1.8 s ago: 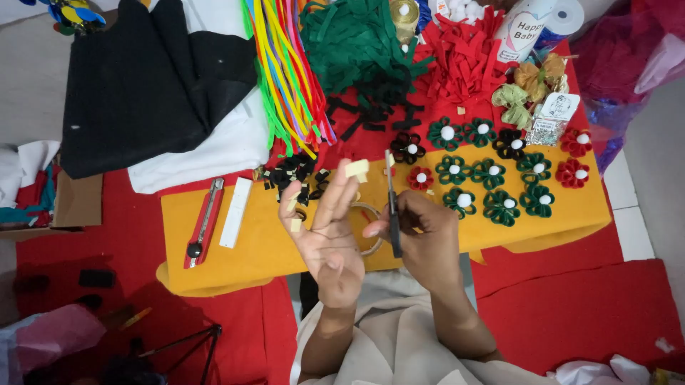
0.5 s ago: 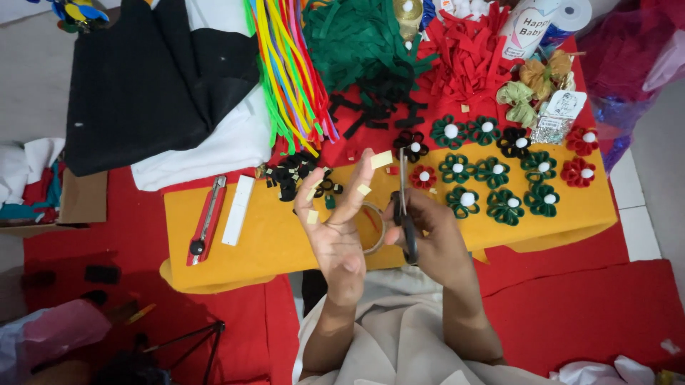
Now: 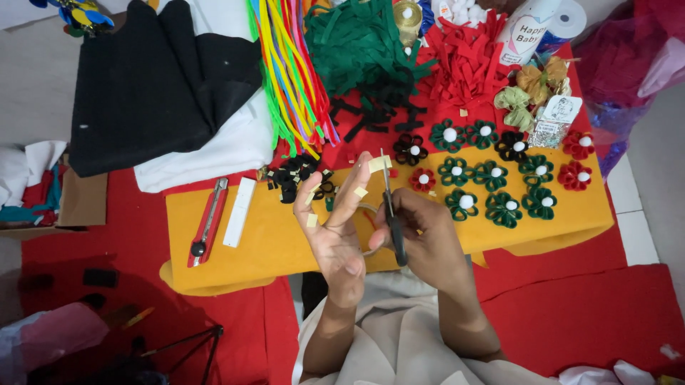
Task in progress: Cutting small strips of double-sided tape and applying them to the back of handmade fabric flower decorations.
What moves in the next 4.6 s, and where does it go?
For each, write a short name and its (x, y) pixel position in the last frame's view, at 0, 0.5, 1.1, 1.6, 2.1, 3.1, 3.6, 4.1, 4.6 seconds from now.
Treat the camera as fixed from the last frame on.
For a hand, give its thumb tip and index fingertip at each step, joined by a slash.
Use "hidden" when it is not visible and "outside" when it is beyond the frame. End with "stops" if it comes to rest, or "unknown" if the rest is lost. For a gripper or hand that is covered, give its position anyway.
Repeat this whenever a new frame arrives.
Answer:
black-handled scissors: (392, 215) (392, 213) (390, 226) (390, 233) (388, 237) (392, 220) (392, 220) (386, 238) (386, 250)
pale yellow double-sided tape pieces: (379, 164) (377, 165) (383, 164) (390, 181) (387, 177) (381, 180) (377, 187) (362, 191) (381, 205)
left hand: (357, 267)/(328, 181) (360, 274)/(316, 175) (347, 251)/(315, 166) (337, 254)/(316, 169) (342, 260)/(318, 172) (361, 273)/(331, 167) (369, 266)/(332, 167) (346, 281)/(316, 163) (335, 267)/(333, 162)
right hand: (365, 229)/(383, 230) (364, 230)/(381, 226) (368, 244)/(395, 238) (384, 263)/(381, 260) (404, 271)/(379, 271) (367, 239)/(382, 226) (368, 231)/(386, 229) (370, 255)/(394, 245) (408, 272)/(384, 283)

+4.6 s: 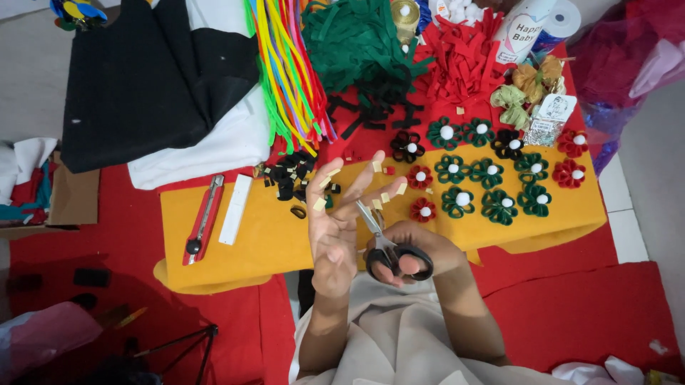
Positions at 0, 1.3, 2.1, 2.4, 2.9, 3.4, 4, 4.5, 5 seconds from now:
black-handled scissors: (385, 246) (369, 214) stops
pale yellow double-sided tape pieces: (382, 200) (311, 173) (313, 172) (307, 164) (313, 166) (318, 168) (327, 163) stops
left hand: (336, 261)/(333, 157) (311, 213)/(288, 154) (321, 194)/(306, 163) (340, 191)/(344, 170) (337, 189)/(342, 168) (343, 189)/(348, 170) (353, 184)/(357, 164) stops
right hand: (408, 268)/(383, 279) (497, 69)/(498, 68) (491, 50)/(497, 52) (450, 71)/(461, 62) (475, 69)/(471, 67) (479, 46)/(476, 35) (484, 60)/(478, 54) (484, 52)/(482, 49) (479, 48)/(472, 32)

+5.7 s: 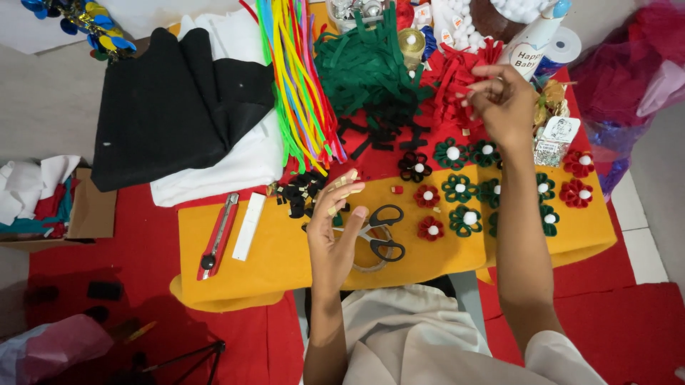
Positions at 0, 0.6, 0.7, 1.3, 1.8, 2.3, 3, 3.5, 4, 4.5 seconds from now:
pale yellow double-sided tape pieces: (338, 185) (352, 178) (347, 173) (342, 190) (339, 190) (347, 191) (347, 194) (360, 218) stops
red felt strip: (474, 88) (413, 161) (401, 184) (396, 214) (404, 231) (393, 236) (406, 229) (393, 227) stops
left hand: (362, 207)/(364, 188) (392, 202)/(386, 179) (398, 201)/(386, 176) (391, 213)/(386, 209) (380, 216)/(388, 213) (401, 226)/(393, 203) (398, 236)/(391, 206) (396, 231)/(369, 196) stops
right hand: (474, 94)/(474, 74) (436, 167)/(431, 141) (412, 191)/(422, 165) (411, 210)/(413, 206) (421, 227)/(418, 229) (403, 225)/(406, 213) (413, 219)/(405, 219) (403, 228)/(401, 215) (403, 221)/(401, 222) (402, 218)/(397, 220)

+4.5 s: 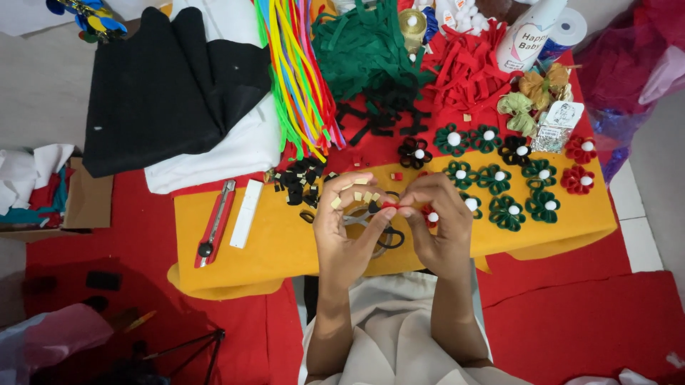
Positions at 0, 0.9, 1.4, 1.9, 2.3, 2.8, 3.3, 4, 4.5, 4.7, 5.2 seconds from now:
pale yellow double-sided tape pieces: (363, 197) (364, 197) (355, 191) (353, 192) (352, 193) (357, 194) (358, 198) (351, 208) (337, 185) (351, 190) (298, 180)
red felt strip: (392, 205) (380, 196) (387, 193) (383, 200) (383, 203) (380, 208) (379, 212) (386, 215) (413, 190) (410, 185) (411, 158)
left hand: (395, 207)/(369, 175) (386, 198)/(372, 162) (386, 195)/(360, 164) (387, 205)/(351, 172) (386, 209)/(343, 173) (391, 215)/(347, 170) (395, 218)/(349, 173) (400, 221)/(343, 174) (373, 263)/(302, 186) (384, 281)/(316, 200) (330, 253)/(277, 189)
right hand: (402, 198)/(397, 200) (380, 188)/(378, 182) (409, 182)/(409, 184) (405, 196)/(401, 197) (399, 198)/(397, 197) (394, 200)/(394, 197) (390, 207)/(393, 200) (394, 207)/(394, 206) (426, 190)/(420, 187) (424, 193)/(422, 186) (424, 156)/(421, 158)

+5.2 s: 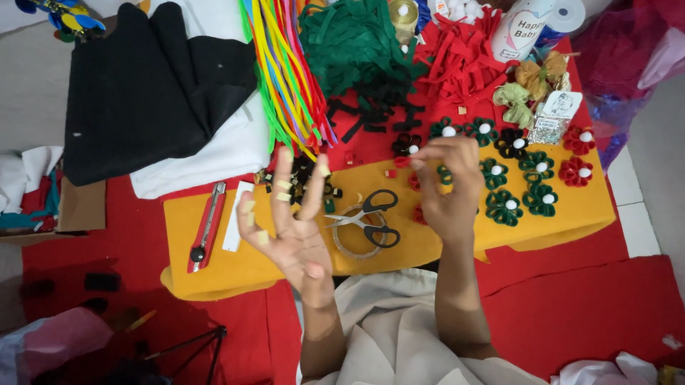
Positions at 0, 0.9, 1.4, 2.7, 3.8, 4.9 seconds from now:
pale yellow double-sided tape pieces: (283, 190) (288, 178) (288, 174) (328, 174) (332, 183) (336, 187)
red felt strip: (402, 161) (375, 165) stops
red felt strip: hidden hidden hidden (411, 165) (378, 194) hidden
left hand: (318, 267)/(261, 201) (311, 238)/(268, 175) (312, 223)/(267, 170) (388, 204)/(372, 164) (384, 203)/(376, 187) (380, 198)/(383, 195)
right hand: (418, 156)/(415, 158) (470, 91)/(463, 81) (472, 83)/(471, 82) (413, 168)/(415, 159) (385, 190)/(390, 182) (372, 198)/(371, 202)

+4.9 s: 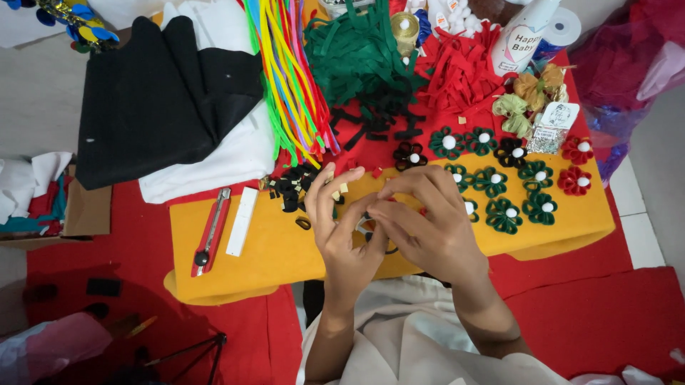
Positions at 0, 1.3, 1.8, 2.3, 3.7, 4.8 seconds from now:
pale yellow double-sided tape pieces: (339, 192) (344, 195) (357, 197) (354, 198) (354, 201) (348, 204)
red felt strip: hidden (384, 213) (395, 214) (392, 216) (393, 214) (403, 220)
left hand: (382, 204)/(385, 201) (380, 209)/(384, 210) (395, 216)/(397, 207) (389, 214)/(392, 212) (395, 212)/(398, 208) (405, 221)/(400, 217)
right hand: (374, 204)/(373, 207) (384, 217)/(395, 213) (409, 211)/(417, 209) (408, 221)/(438, 199) (404, 208)/(402, 210) (407, 209)/(408, 209)

